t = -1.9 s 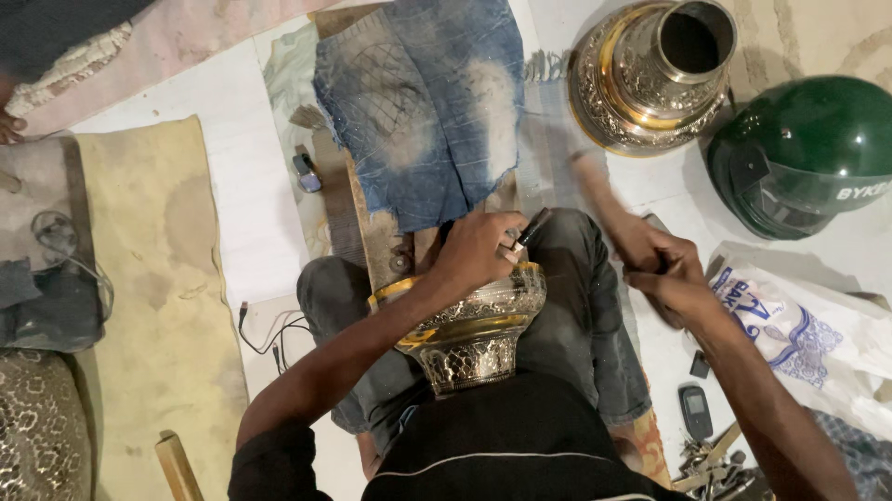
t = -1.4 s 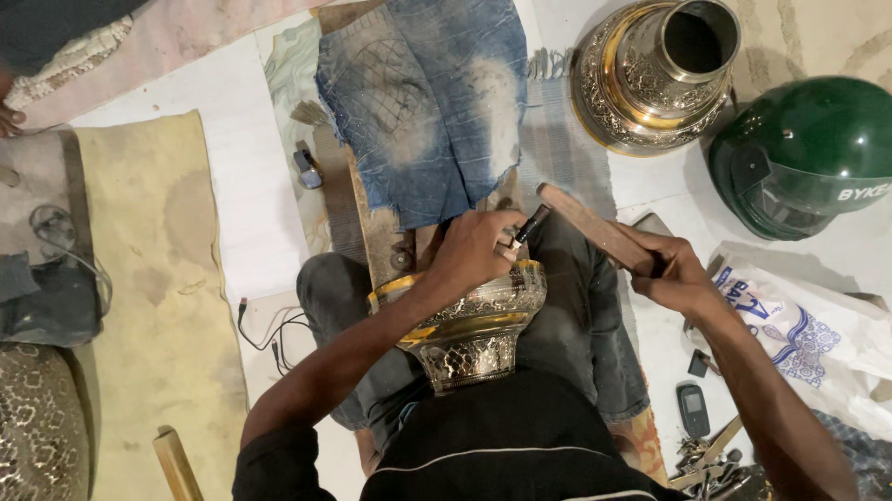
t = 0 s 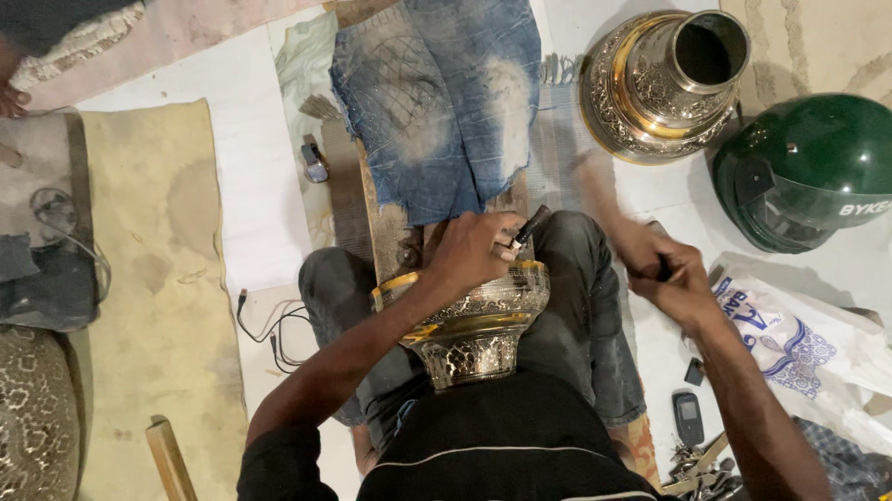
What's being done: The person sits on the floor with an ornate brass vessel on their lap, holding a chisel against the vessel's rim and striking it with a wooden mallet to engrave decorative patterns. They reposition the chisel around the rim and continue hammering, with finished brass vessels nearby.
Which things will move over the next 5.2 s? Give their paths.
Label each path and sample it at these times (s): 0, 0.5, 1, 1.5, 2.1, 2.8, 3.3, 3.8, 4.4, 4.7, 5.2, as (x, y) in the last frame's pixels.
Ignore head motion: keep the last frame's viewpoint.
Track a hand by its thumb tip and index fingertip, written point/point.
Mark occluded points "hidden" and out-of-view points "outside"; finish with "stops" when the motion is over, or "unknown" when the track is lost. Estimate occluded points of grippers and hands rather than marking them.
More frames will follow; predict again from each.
small metal chisel: (528, 228) (526, 230) (521, 230) (521, 229) (514, 229) (510, 229) (507, 230) (500, 228) (497, 231) (495, 232) (489, 232)
wooden mallet stick: (623, 230) (614, 230) (617, 236) (601, 239) (609, 231) (609, 231) (605, 230) (603, 235) (576, 238) (596, 228) (599, 231)
left hand: (504, 264)/(522, 224) (503, 258)/(523, 225) (494, 260)/(519, 227) (494, 257)/(516, 224) (490, 257)/(508, 224) (478, 261)/(500, 225) (475, 262)/(496, 224) (470, 263)/(489, 223) stops
right hand: (629, 283)/(622, 238) (625, 285)/(620, 223) (617, 283)/(616, 226) (622, 289)/(603, 229) (618, 289)/(615, 230) (620, 289)/(613, 231) (614, 284)/(612, 220) (603, 287)/(602, 227) (619, 288)/(597, 229) (604, 282)/(601, 218) (601, 283)/(599, 219)

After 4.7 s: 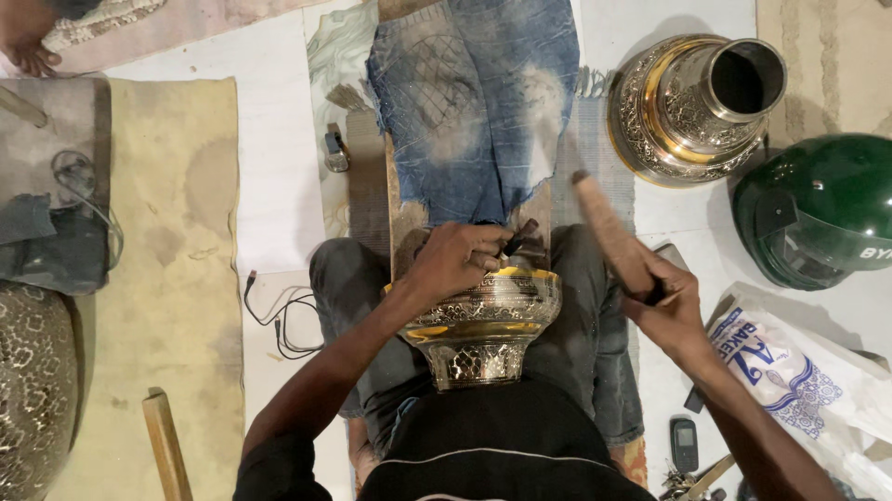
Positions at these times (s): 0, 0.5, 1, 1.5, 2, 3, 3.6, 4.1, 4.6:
small metal chisel: (517, 241) (511, 240) (510, 239) (506, 240) (501, 239) (490, 240) (486, 241) (481, 240) (477, 240)
wooden mallet stick: (619, 246) (622, 250) (609, 249) (593, 249) (585, 252) (610, 237) (573, 247) (590, 230) (572, 239)
left hand: (489, 266)/(508, 235) (483, 266)/(507, 235) (484, 265)/(505, 236) (477, 269)/(498, 236) (475, 265)/(494, 233) (459, 265)/(479, 232) (457, 265)/(482, 235) (451, 264)/(472, 232) (453, 264)/(471, 231)
right hand: (622, 302)/(625, 237) (618, 303)/(623, 238) (628, 305)/(619, 239) (619, 304)/(610, 240) (627, 306)/(608, 247) (603, 285)/(601, 234) (613, 296)/(591, 235) (590, 280)/(590, 210) (613, 290)/(591, 229)

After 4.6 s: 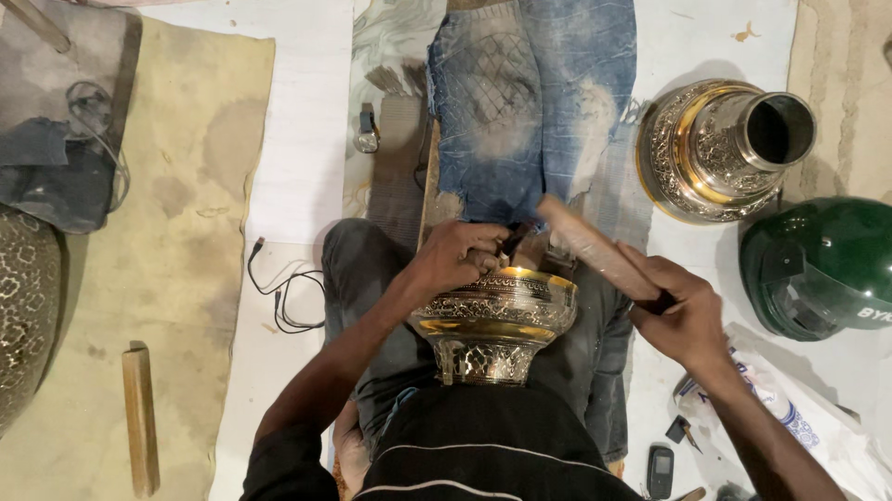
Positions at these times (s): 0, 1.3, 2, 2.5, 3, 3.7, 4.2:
small metal chisel: (511, 242) (501, 240) (498, 241) (492, 240) (490, 239) (487, 238) (482, 239)
wooden mallet stick: (605, 256) (612, 247) (592, 249) (586, 248) (597, 238) (578, 240) (567, 240)
left hand: (483, 263)/(507, 233) (463, 261)/(501, 236) (455, 263)/(491, 236) (455, 262)/(492, 239) (456, 262)/(489, 246) (449, 264)/(479, 240) (453, 260)/(478, 239)
right hand: (637, 311)/(626, 249) (623, 294)/(614, 232) (630, 300)/(610, 233) (625, 299)/(605, 259) (608, 295)/(605, 226) (610, 292)/(586, 219) (617, 283)/(583, 227)

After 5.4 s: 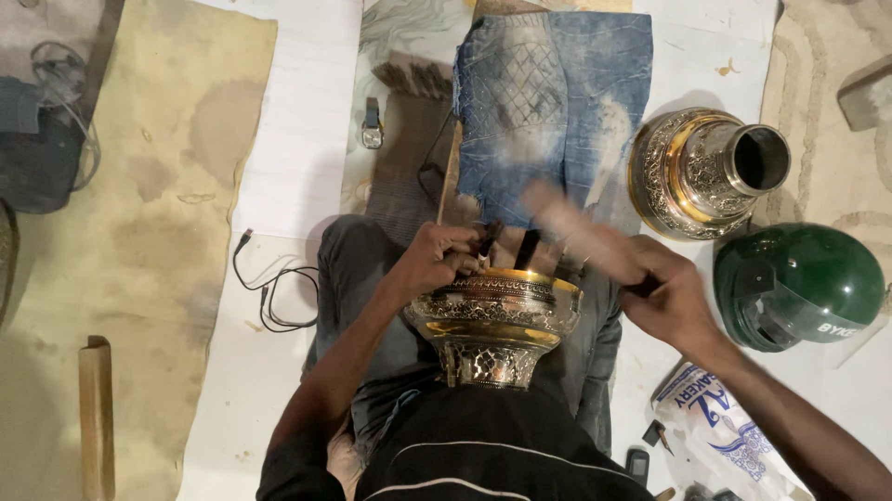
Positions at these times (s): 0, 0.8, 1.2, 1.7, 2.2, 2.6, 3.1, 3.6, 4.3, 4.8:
small metal chisel: (488, 241) (484, 244) (480, 243) (428, 214) (473, 244) (479, 248) (478, 248) (474, 248) (470, 246) (466, 245)
wooden mallet stick: (594, 239) (577, 234) (578, 230) (628, 223) (581, 285) (582, 245) (584, 273) (574, 258) (581, 279) (586, 278)
left hand: (457, 258)/(477, 245) (464, 261)/(480, 252) (459, 257)/(474, 244) (442, 246)/(443, 217) (462, 264)/(471, 244) (457, 261)/(475, 243) (457, 263)/(476, 240) (457, 262)/(472, 237) (448, 263)/(471, 238) (452, 263)/(463, 242)
right hand: (626, 293)/(602, 238) (633, 283)/(604, 223) (612, 286)/(589, 216) (604, 286)/(610, 243) (577, 312)/(568, 292) (587, 271)/(578, 269) (570, 282)/(573, 286) (568, 264)/(565, 274) (564, 282)/(569, 287) (546, 280)/(555, 273)

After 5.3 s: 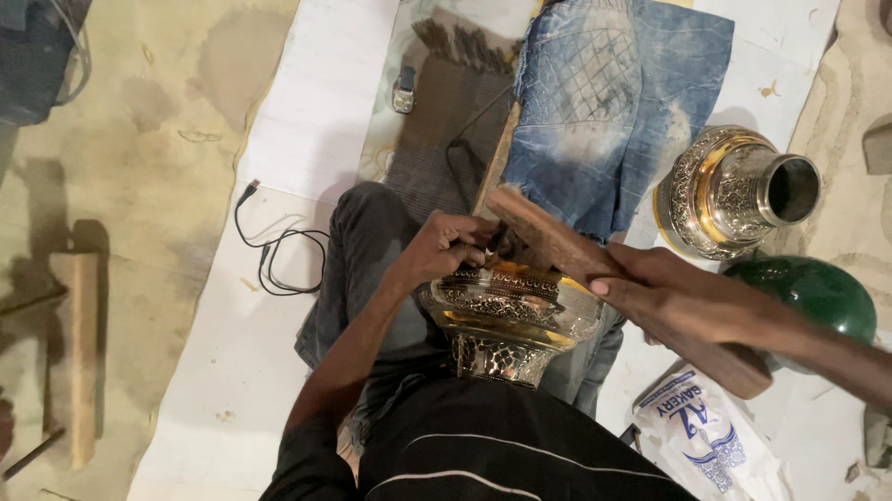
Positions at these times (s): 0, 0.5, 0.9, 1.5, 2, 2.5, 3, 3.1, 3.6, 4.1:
small metal chisel: (495, 239) (492, 232) (487, 236) (483, 233) (479, 243) (476, 241) (471, 237) (474, 235) (468, 233) (464, 237)
wooden mallet stick: (627, 289) (620, 277) (626, 285) (615, 274) (619, 278) (607, 275) (602, 269) (596, 252) (589, 263) (599, 265)
left hand: (475, 252)/(496, 231) (461, 252)/(490, 223) (472, 252)/(490, 226) (471, 253)/(486, 230) (467, 252)/(485, 228) (464, 253)/(482, 228) (462, 251)/(476, 224) (457, 252)/(475, 226) stops
right hand: (592, 289)/(588, 285) (592, 279)/(592, 250) (592, 284)/(591, 277) (584, 266)/(579, 264) (573, 280)/(574, 275) (572, 278)/(588, 284) (571, 267)/(587, 271) (569, 247)/(560, 250) (557, 257)/(555, 265) (562, 268)/(569, 273)

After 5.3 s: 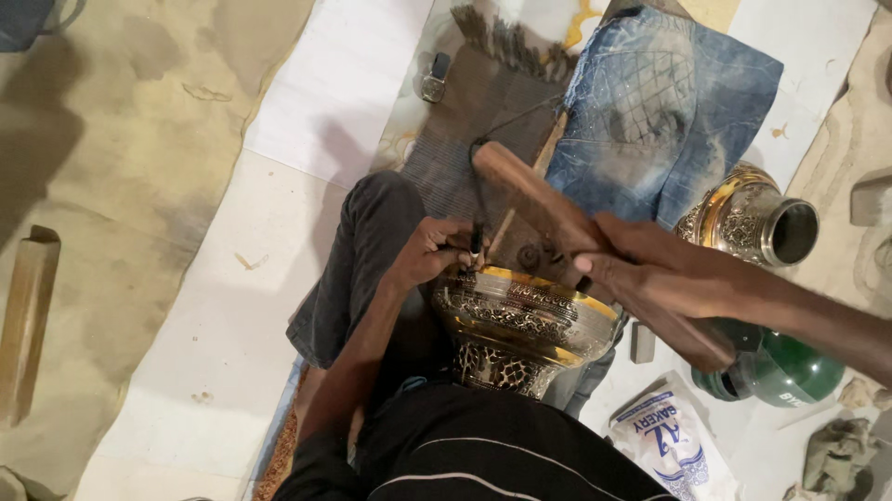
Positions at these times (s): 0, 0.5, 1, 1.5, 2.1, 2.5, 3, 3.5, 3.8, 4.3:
ornate brass vessel: (520, 327) (520, 327) (516, 327) (507, 317) (509, 336) (508, 324) (501, 316) stops
small metal chisel: (477, 241) (467, 259) (400, 216) (430, 261) (473, 303) (470, 303) (431, 284) (439, 294) (438, 289) (430, 293)
wooden mallet stick: (602, 255) (616, 287) (681, 286) (635, 351) (625, 372) (618, 368) (634, 358) (609, 378) (612, 376) (625, 361)
left hand: (470, 256)/(488, 238) (468, 255)/(483, 240) (418, 233)/(421, 226) (451, 259)/(447, 249) (483, 306)/(477, 285) (484, 300)/(489, 280) (455, 299)/(444, 255) (465, 311)/(447, 274) (463, 315)/(451, 263) (457, 326)/(448, 271)
right hand: (584, 261)/(586, 262) (578, 299)/(590, 293) (622, 356)/(629, 328) (594, 352)/(600, 340) (596, 372)/(592, 338) (593, 362)/(597, 339) (590, 358)/(605, 331) (585, 368)/(586, 351) (581, 363)/(590, 350) (581, 364)/(598, 341)

